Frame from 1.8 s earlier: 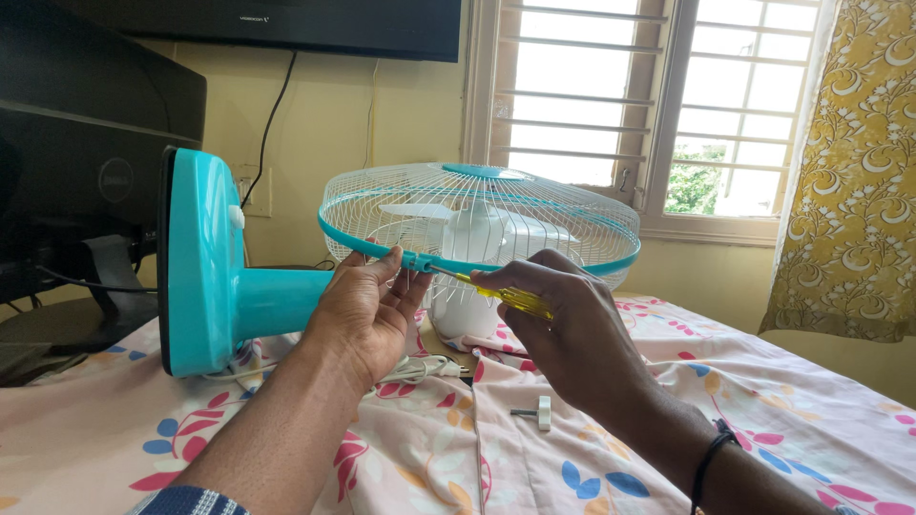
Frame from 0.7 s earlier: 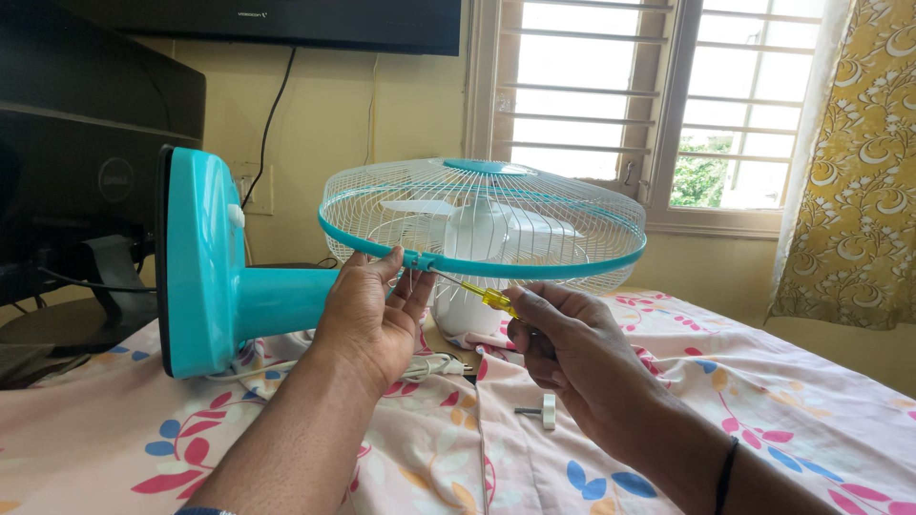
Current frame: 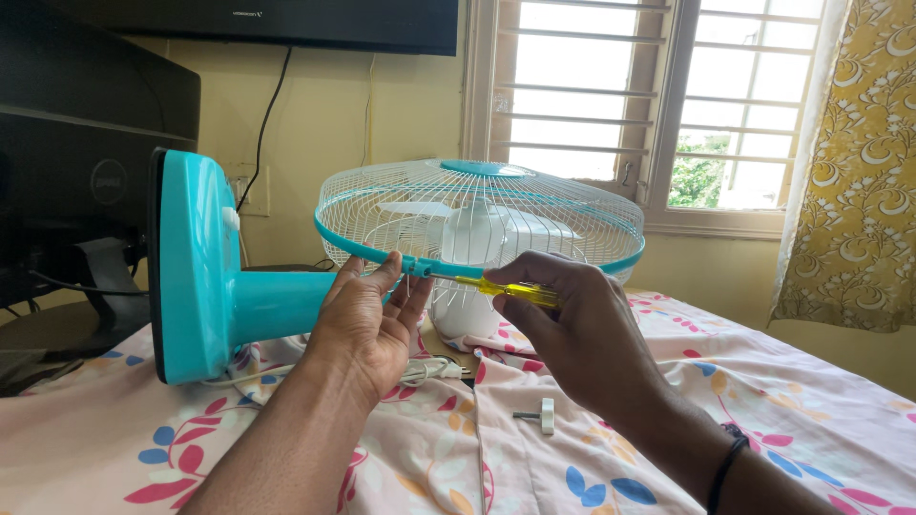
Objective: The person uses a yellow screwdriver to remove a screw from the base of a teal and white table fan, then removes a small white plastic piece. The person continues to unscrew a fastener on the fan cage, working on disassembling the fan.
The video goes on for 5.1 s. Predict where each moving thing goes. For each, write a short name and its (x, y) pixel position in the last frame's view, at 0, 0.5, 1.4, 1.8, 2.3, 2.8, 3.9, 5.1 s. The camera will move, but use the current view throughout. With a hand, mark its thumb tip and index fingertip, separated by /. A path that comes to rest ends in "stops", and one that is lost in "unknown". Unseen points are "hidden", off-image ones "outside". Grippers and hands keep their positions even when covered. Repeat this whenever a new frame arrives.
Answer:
left hand: (397, 256)/(376, 235) (407, 248)/(368, 249) (394, 247)/(379, 255) (385, 231)/(389, 242) (382, 235)/(380, 247) (382, 236)/(377, 245) (392, 239)/(393, 235) (397, 250)/(396, 240)
right hand: (505, 306)/(498, 287) (510, 302)/(496, 276) (525, 280)/(527, 305) (515, 286)/(509, 304) (509, 270)/(492, 287) (504, 272)/(502, 295) (495, 278)/(489, 258) (507, 295)/(509, 280)

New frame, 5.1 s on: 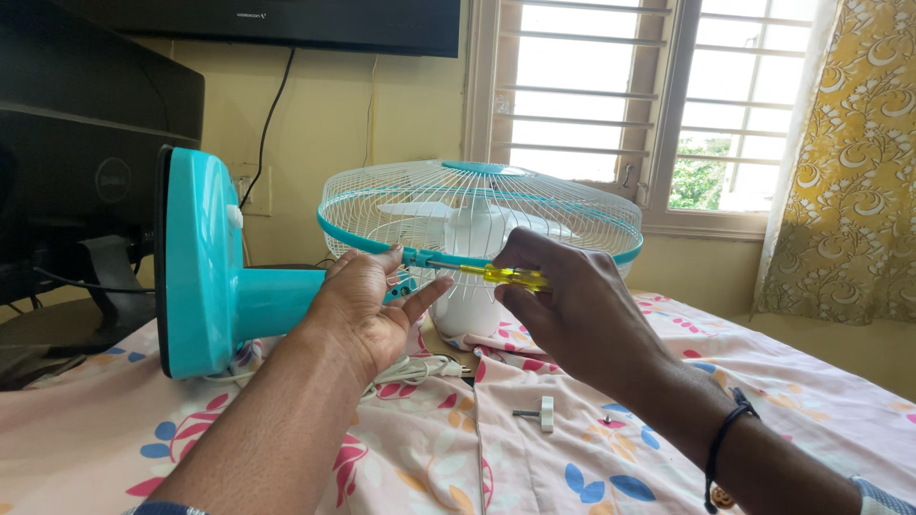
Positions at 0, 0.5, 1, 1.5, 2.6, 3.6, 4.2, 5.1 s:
right hand: (506, 292)/(508, 278) (504, 278)/(498, 258) (505, 277)/(504, 270) (492, 295)/(492, 266) (511, 276)/(510, 269) (511, 285)/(502, 265) (510, 286)/(504, 266) (501, 294)/(498, 271)

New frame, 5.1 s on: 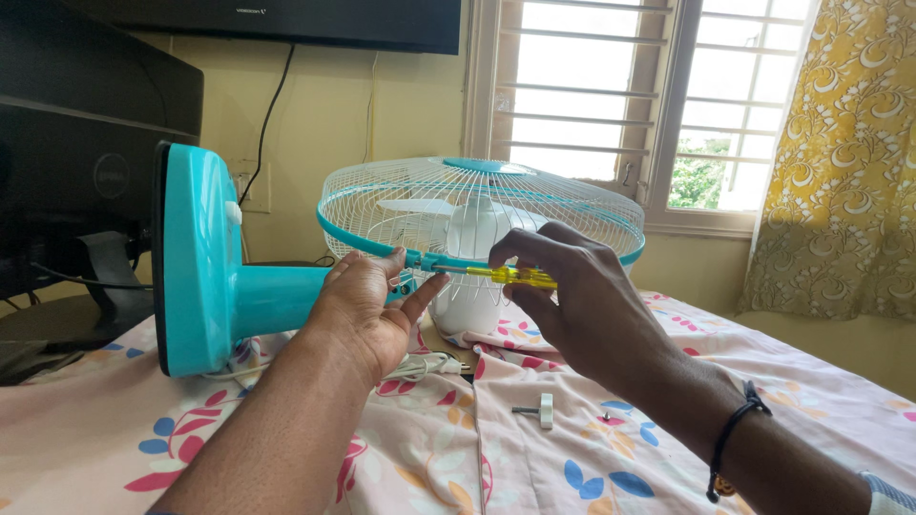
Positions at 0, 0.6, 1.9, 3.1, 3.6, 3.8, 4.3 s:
left hand: (402, 247)/(396, 246) (404, 246)/(396, 246) (401, 246)/(393, 239) (403, 250)/(364, 245) (407, 253)/(371, 241) (406, 255)/(368, 243) (407, 255)/(377, 244)
right hand: (501, 290)/(498, 267) (520, 276)/(505, 263) (514, 268)/(509, 246) (511, 299)/(499, 266) (513, 289)/(503, 267) (495, 299)/(495, 265) (513, 289)/(509, 276)

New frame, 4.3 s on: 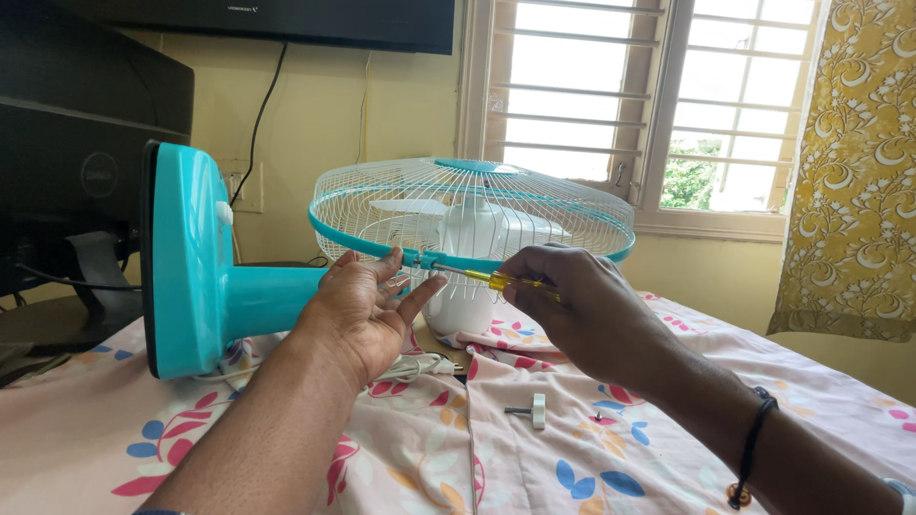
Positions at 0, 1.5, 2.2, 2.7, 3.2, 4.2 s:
left hand: (401, 253)/(371, 241) (405, 254)/(368, 241) (403, 258)/(363, 248) (406, 257)/(367, 244) (406, 257)/(367, 244) (404, 255)/(388, 250)

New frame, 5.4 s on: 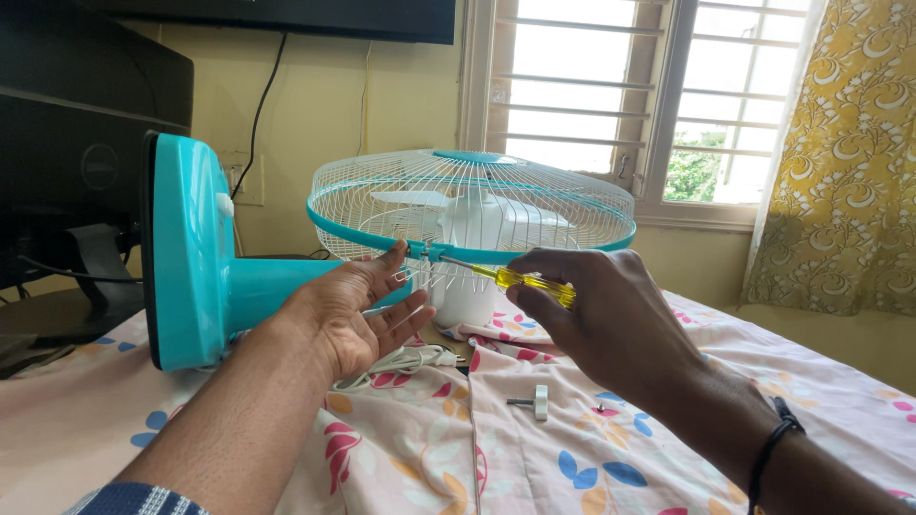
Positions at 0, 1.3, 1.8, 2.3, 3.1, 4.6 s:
left hand: (405, 244)/(400, 261) (412, 254)/(379, 259) (412, 247)/(391, 259) (412, 247)/(395, 261) (413, 245)/(393, 257) (414, 250)/(383, 261)
right hand: (517, 290)/(514, 274) (522, 272)/(520, 254) (520, 271)/(524, 277) (516, 274)/(516, 268) (536, 273)/(540, 278) (531, 268)/(540, 267)

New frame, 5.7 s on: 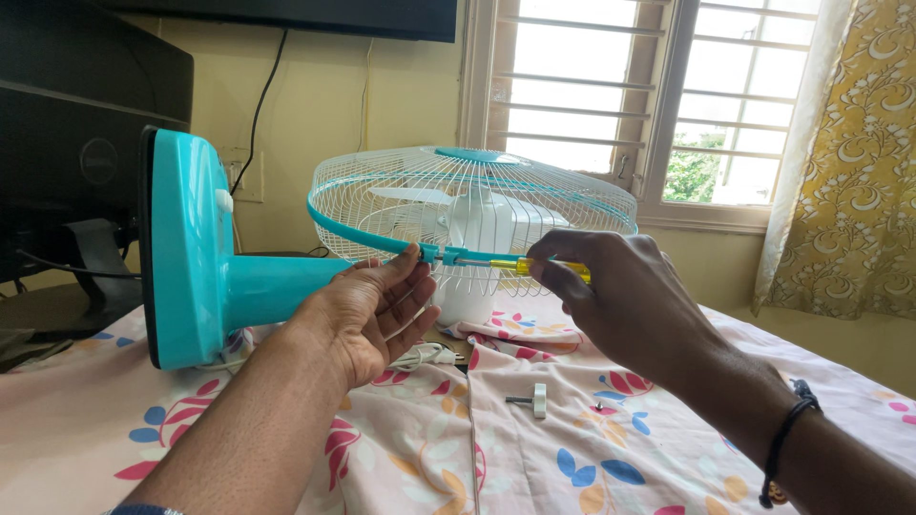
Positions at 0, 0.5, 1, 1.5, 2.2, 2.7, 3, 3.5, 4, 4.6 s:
left hand: (415, 253)/(398, 264) (417, 252)/(405, 264) (419, 253)/(406, 263) (420, 254)/(412, 265) (420, 253)/(416, 263) stops
right hand: (532, 268)/(531, 259) (536, 266)/(539, 251) (528, 291)/(530, 261) (538, 271)/(534, 265) (536, 274)/(534, 264) (541, 270)/(543, 268) (533, 288)/(539, 262) (545, 275)/(543, 266) (533, 275)/(536, 273) (536, 266)/(542, 268)

